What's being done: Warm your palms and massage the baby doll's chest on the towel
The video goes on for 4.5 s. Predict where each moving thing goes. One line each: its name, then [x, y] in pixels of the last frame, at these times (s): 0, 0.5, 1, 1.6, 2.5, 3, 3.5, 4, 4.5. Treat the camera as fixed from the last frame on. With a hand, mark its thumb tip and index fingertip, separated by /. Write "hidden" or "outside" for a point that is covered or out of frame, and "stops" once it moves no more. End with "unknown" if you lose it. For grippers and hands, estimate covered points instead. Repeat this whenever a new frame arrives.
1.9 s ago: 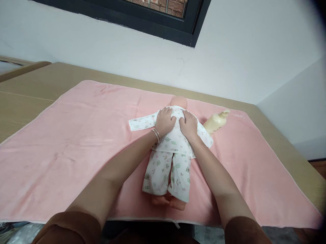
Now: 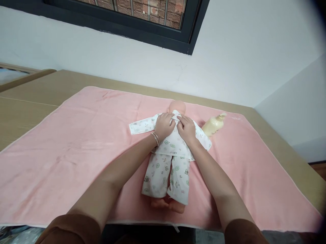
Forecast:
left hand: [172, 120]/[175, 116] [173, 120]/[176, 117] [173, 120]/[176, 116] [173, 121]/[177, 118] [173, 119]/[173, 119] [171, 119]/[172, 121] [170, 120]/[173, 116] [168, 115]/[171, 112] [168, 116]/[170, 114]
right hand: [180, 122]/[176, 117] [181, 123]/[177, 118] [179, 121]/[176, 116] [181, 122]/[178, 118] [179, 120]/[178, 117] [180, 121]/[178, 120] [182, 122]/[181, 118] [172, 129]/[172, 118] [175, 129]/[175, 118]

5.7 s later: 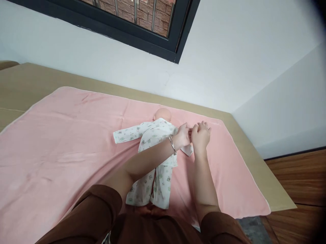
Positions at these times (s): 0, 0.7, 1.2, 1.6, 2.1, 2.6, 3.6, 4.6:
left hand: [188, 124]/[197, 126] [162, 120]/[176, 126] [156, 123]/[168, 120] [165, 128]/[173, 125] [150, 120]/[168, 119] [163, 130]/[178, 128] [156, 125]/[159, 124] [155, 124]/[158, 124]
right hand: [197, 126]/[196, 123] [156, 140]/[159, 124] [153, 147]/[156, 127] [159, 140]/[164, 117] [159, 158]/[151, 142] [155, 160]/[165, 133] [162, 134]/[161, 127] [157, 134]/[158, 124]

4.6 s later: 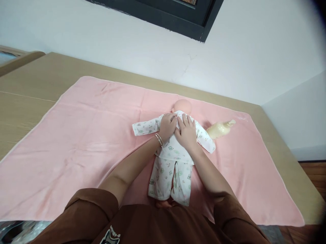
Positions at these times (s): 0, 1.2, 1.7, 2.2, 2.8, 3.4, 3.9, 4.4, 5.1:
left hand: [174, 117]/[178, 117] [175, 119]/[178, 116] [179, 122]/[180, 116] stops
right hand: [176, 128]/[177, 117] [186, 124]/[187, 117] [184, 123]/[185, 116] [184, 124]/[186, 116] [185, 125]/[186, 118] [187, 125]/[185, 120] [185, 125]/[184, 118] [185, 125]/[186, 119] [186, 125]/[186, 117]

